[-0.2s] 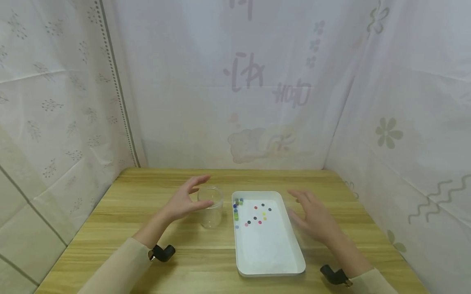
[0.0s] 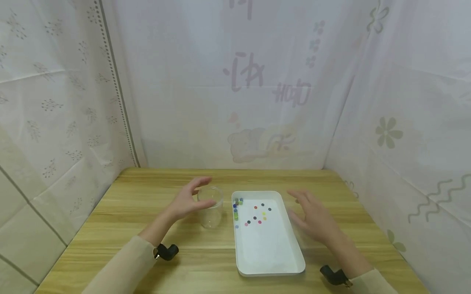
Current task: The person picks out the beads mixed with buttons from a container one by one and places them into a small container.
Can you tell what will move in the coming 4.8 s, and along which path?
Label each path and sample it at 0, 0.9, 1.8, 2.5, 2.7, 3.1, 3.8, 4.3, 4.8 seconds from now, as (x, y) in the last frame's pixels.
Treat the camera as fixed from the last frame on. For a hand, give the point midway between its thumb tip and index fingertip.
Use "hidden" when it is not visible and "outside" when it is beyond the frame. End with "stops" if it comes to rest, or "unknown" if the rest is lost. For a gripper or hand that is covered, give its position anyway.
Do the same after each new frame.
right hand: (298, 202) (298, 204) (296, 195) (281, 188) (276, 189) (264, 192) (255, 197) (248, 204) (246, 213)

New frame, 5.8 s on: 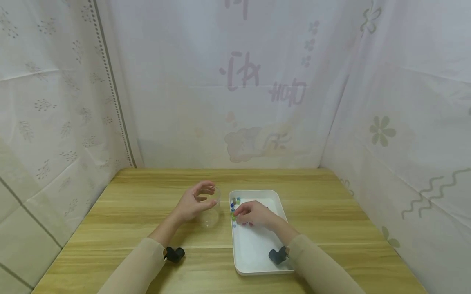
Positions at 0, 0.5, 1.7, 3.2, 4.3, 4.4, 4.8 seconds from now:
green translucent bead: (234, 218) (234, 218) (237, 207) (241, 185) (224, 175) (222, 174) (216, 176)
right hand: (244, 220) (242, 221) (245, 211) (249, 188) (232, 177) (230, 177) (223, 178)

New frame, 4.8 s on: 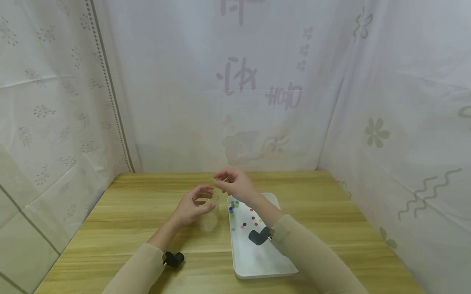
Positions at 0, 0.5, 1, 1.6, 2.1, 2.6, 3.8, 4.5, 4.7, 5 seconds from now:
green translucent bead: (214, 180) (208, 184) (204, 187) hidden hidden hidden hidden hidden hidden hidden
right hand: (221, 181) (216, 186) (214, 186) (231, 177) (242, 183) (245, 189) (242, 209) (242, 215) stops

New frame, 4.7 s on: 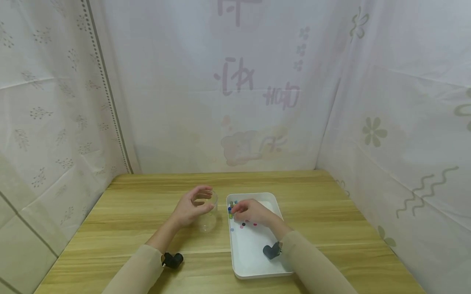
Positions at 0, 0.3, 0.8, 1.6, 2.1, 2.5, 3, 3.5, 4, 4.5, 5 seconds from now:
green translucent bead: (230, 216) (230, 216) (231, 217) (231, 210) (234, 201) (236, 195) (234, 188) (227, 182) (218, 178) (210, 177) (207, 177)
right hand: (241, 217) (240, 219) (239, 220) (239, 213) (242, 204) (244, 197) (242, 190) (235, 184) (226, 180) (219, 179) (215, 179)

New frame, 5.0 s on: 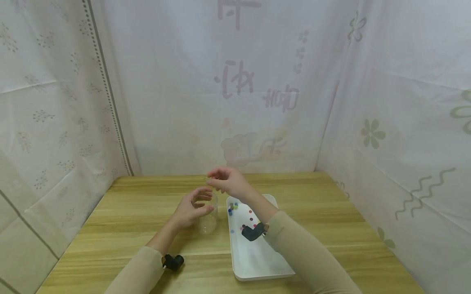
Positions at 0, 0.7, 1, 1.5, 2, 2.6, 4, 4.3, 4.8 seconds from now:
right hand: (215, 181) (226, 178) (236, 182) (242, 189) (242, 194) (239, 205) (240, 216) stops

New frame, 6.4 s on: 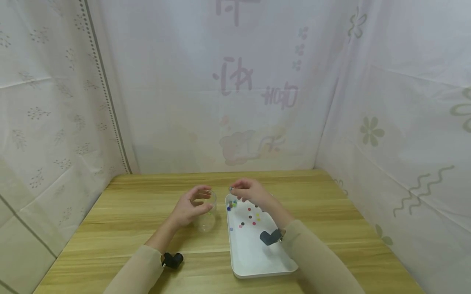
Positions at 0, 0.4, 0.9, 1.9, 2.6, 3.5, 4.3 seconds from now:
light blue translucent bead: (230, 189) (226, 185) (216, 180) (206, 183) hidden hidden hidden
right hand: (238, 191) (234, 188) (224, 183) (213, 186) (227, 176) (245, 185) (244, 194)

